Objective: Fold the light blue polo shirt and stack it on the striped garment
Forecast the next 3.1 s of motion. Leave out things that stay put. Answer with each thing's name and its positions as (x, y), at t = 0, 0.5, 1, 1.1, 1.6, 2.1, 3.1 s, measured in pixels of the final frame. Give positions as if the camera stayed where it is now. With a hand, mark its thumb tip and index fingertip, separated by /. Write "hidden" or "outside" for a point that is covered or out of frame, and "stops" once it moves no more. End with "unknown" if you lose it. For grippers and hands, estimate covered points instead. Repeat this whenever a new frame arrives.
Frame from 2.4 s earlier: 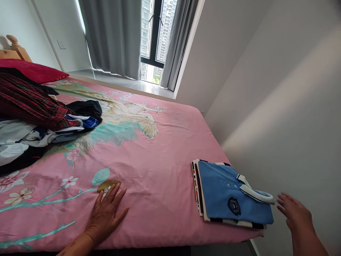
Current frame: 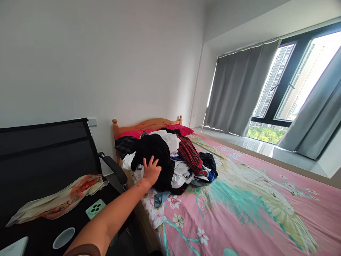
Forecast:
black T-shirt: (153, 155) (180, 200) outside outside outside outside outside
white shirt with black trim: (167, 140) (167, 140) (167, 140) (167, 140) (174, 142) stops
left hand: (161, 168)/(164, 166) (246, 242)/(248, 255) outside/(200, 223) (168, 215)/(167, 190) unknown

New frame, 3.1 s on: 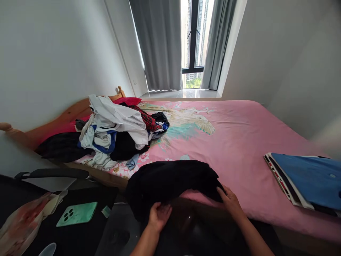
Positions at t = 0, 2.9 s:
black T-shirt: (170, 181) (192, 169)
left hand: (161, 202)/(164, 201) (142, 183)/(139, 187)
right hand: (217, 187)/(214, 182) (227, 222)/(226, 226)

